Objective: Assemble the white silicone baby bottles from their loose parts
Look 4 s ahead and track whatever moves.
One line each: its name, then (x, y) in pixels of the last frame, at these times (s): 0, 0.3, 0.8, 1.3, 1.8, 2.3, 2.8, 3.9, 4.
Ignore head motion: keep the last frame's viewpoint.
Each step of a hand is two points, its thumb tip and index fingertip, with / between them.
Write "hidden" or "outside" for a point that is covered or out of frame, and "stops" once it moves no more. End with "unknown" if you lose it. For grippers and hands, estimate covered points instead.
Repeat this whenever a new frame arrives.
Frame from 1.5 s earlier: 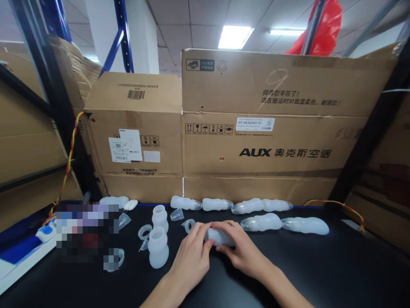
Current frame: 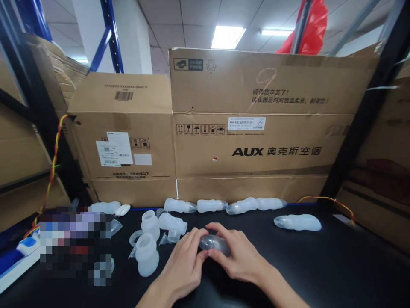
white silicone bottle body: (219, 246) (230, 232) (210, 230) (207, 252) (208, 235) (202, 255) (197, 255) (193, 243) (195, 245)
clear bottle cap: (205, 243) (203, 240) (194, 239) (185, 236) (185, 236) (185, 236) (185, 236) hidden hidden
clear silicone nipple: hidden (220, 228) (227, 225) (220, 242) (218, 223) (228, 213) (183, 215) stops
translucent screw ring: hidden (226, 231) (223, 226) (214, 246) (210, 230) (203, 252) (192, 248) (187, 218) (187, 218)
left hand: (205, 250)/(210, 239) (201, 242)/(197, 239) (202, 251)/(203, 220) (212, 258)/(211, 240) (213, 241)/(209, 226) (210, 257)/(209, 240) (211, 259)/(213, 245) (206, 245)/(203, 230) (210, 249)/(208, 234)
right hand: (211, 253)/(207, 230) (216, 236)/(218, 224) (216, 231)/(216, 220) (216, 232)/(220, 243) (216, 218)/(215, 220) (233, 210)/(234, 212) (209, 240)/(212, 245) (226, 231)/(219, 218) (225, 232)/(219, 221)

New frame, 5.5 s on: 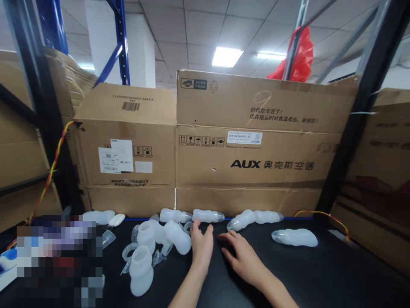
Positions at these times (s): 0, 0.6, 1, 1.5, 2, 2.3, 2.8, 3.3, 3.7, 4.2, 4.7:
white silicone bottle body: (173, 216) (173, 216) (182, 218) (189, 217) (234, 221) (237, 223) (249, 214) (254, 217) (254, 219) (238, 229) (266, 214)
clear bottle cap: (186, 217) (193, 219) (197, 220) (201, 218) (212, 239) (220, 241) (233, 238) (180, 218) (160, 216) stops
clear silicone nipple: hidden hidden hidden hidden hidden hidden (232, 225) (247, 231) (244, 234) (225, 244) (228, 250)
translucent screw ring: hidden hidden hidden hidden (218, 233) (226, 234) (238, 222) (251, 225) (247, 227) (229, 239) (253, 212)
left hand: (206, 224)/(199, 217) (190, 228)/(192, 210) (188, 235)/(196, 215) (193, 227)/(199, 213) (218, 244)/(214, 231) (229, 240)/(225, 232) (225, 233)/(239, 248) (184, 220)/(172, 221) (200, 224)/(179, 215) (231, 247)/(229, 260) (228, 236)/(227, 260)
right hand: (225, 249)/(218, 239) (224, 248)/(217, 241) (224, 249)/(216, 242) (224, 249)/(216, 240) (227, 236)/(222, 222) (235, 221)/(232, 220) (260, 211)/(259, 212) (259, 213)/(256, 211) (256, 214)/(252, 213) (239, 222)/(234, 221) (266, 212)/(265, 212)

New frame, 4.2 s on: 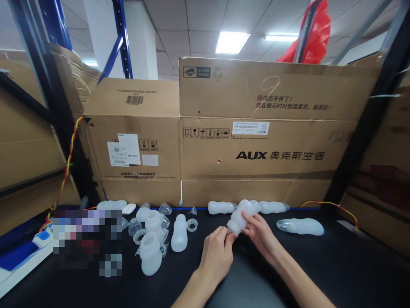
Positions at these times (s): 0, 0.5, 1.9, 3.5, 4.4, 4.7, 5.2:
white silicone bottle body: (242, 216) (270, 204) (271, 204) (182, 219) stops
white silicone bottle body: (248, 208) (248, 208) (248, 208) (232, 224) (246, 209) (244, 213) (236, 222)
translucent screw ring: (234, 227) (258, 202) (222, 227) hidden hidden hidden hidden
clear bottle cap: (236, 215) (236, 215) (236, 215) (224, 229) (226, 232) (208, 221) hidden
clear silicone nipple: hidden hidden hidden hidden (238, 208) (239, 200) (225, 216)
translucent screw ring: hidden hidden hidden hidden (243, 208) (242, 205) (229, 218)
left hand: (235, 234)/(233, 246) (232, 224)/(232, 246) (216, 221)/(225, 230) (213, 221)/(201, 207) (218, 218)/(230, 245) (200, 211)/(207, 213) (215, 216)/(201, 202)
right hand: (243, 212)/(239, 211) (271, 202)/(270, 203) (274, 199)/(269, 197) (243, 234)/(228, 213) (254, 215)/(246, 204) (242, 218)/(246, 206) (236, 228)/(232, 213)

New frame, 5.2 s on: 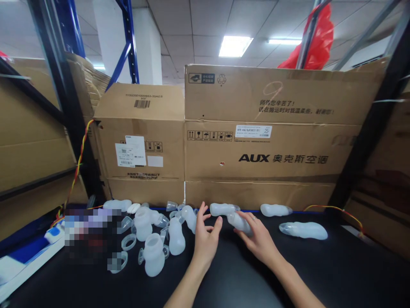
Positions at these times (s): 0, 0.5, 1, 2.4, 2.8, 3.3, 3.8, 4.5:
white silicone bottle body: (240, 222) (236, 230) (253, 219) (247, 232) (235, 227) (169, 217) stops
white silicone bottle body: (307, 230) (307, 230) (307, 230) (307, 230) (307, 230) (307, 230) (258, 225) (236, 238)
clear silicone nipple: (227, 217) (223, 229) (222, 226) hidden hidden hidden hidden hidden
translucent screw ring: (232, 219) (228, 229) (248, 215) (221, 219) hidden hidden hidden hidden
clear bottle cap: (285, 228) (285, 228) (285, 228) (285, 228) (285, 228) (267, 223) (250, 219) (223, 233)
left hand: (218, 216)/(204, 203) (226, 231)/(230, 234) (220, 221)/(218, 235) (226, 222)/(218, 209) (240, 240)/(224, 210) (211, 208)/(204, 204) (234, 249)/(237, 236) (224, 225)/(225, 240)
right hand: (239, 229)/(235, 214) (239, 236)/(230, 223) (248, 222)/(249, 212) (239, 216)/(235, 222) (239, 218)/(231, 218) (270, 220)/(269, 212) (256, 231)/(250, 218) (228, 245)/(231, 244)

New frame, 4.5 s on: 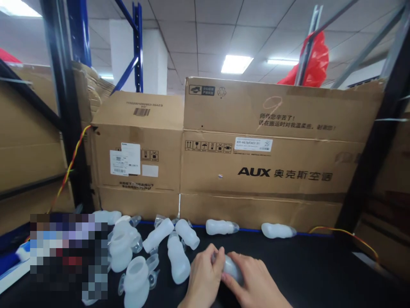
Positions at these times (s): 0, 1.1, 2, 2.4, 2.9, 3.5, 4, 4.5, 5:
white silicone bottle body: (231, 269) (237, 257) (220, 263) (232, 264) (247, 266) (228, 275) (241, 261) (233, 275) (250, 256)
clear bottle cap: (217, 259) (172, 218) hidden hidden hidden hidden hidden hidden hidden
clear silicone nipple: hidden (233, 246) (218, 252) (217, 249) hidden hidden hidden hidden hidden
translucent screw ring: hidden (237, 250) hidden hidden (246, 244) (229, 261) (248, 255) (243, 265) (183, 226)
left hand: (219, 249)/(219, 267) (176, 218)/(186, 211) (221, 251)/(223, 259) (211, 239)/(215, 260) (203, 234)/(181, 218) (229, 252)/(228, 284) (231, 261)/(221, 285) (239, 291)/(237, 249) (189, 219)/(180, 216)
right hand: (222, 275)/(225, 272) (235, 249)/(234, 251) (228, 248)/(226, 263) (226, 248)/(224, 252) (254, 235)/(240, 236) (228, 263)/(224, 244) (265, 255)/(251, 247) (247, 252)/(239, 234) (262, 235)/(257, 229)

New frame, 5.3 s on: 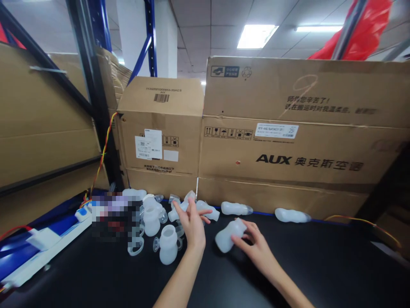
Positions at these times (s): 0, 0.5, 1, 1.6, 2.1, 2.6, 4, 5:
white silicone bottle body: (230, 235) (231, 221) stops
white silicone bottle body: (234, 209) (234, 209) (234, 209) (262, 223) (246, 232) (257, 228) (247, 232) (265, 227)
clear bottle cap: (249, 210) (249, 210) (249, 210) (259, 201) (232, 222) (218, 212) hidden hidden
clear silicone nipple: hidden hidden hidden hidden hidden (246, 221) (238, 213) hidden
translucent screw ring: hidden hidden hidden (260, 209) (238, 226) (251, 224) (241, 229) (216, 220)
left hand: (189, 197)/(173, 199) (229, 220)/(231, 209) (220, 232)/(235, 216) (232, 230)/(238, 213) (237, 222)/(238, 217) (224, 217)/(221, 200) (247, 233)/(245, 234) (262, 247)/(255, 225)
right hand: (234, 236)/(235, 221) (231, 249)/(226, 228) (249, 221)/(248, 203) (261, 213)/(258, 205) (238, 233)/(237, 227) (247, 232)/(249, 225) (250, 230)/(241, 215) (266, 224)/(260, 211)

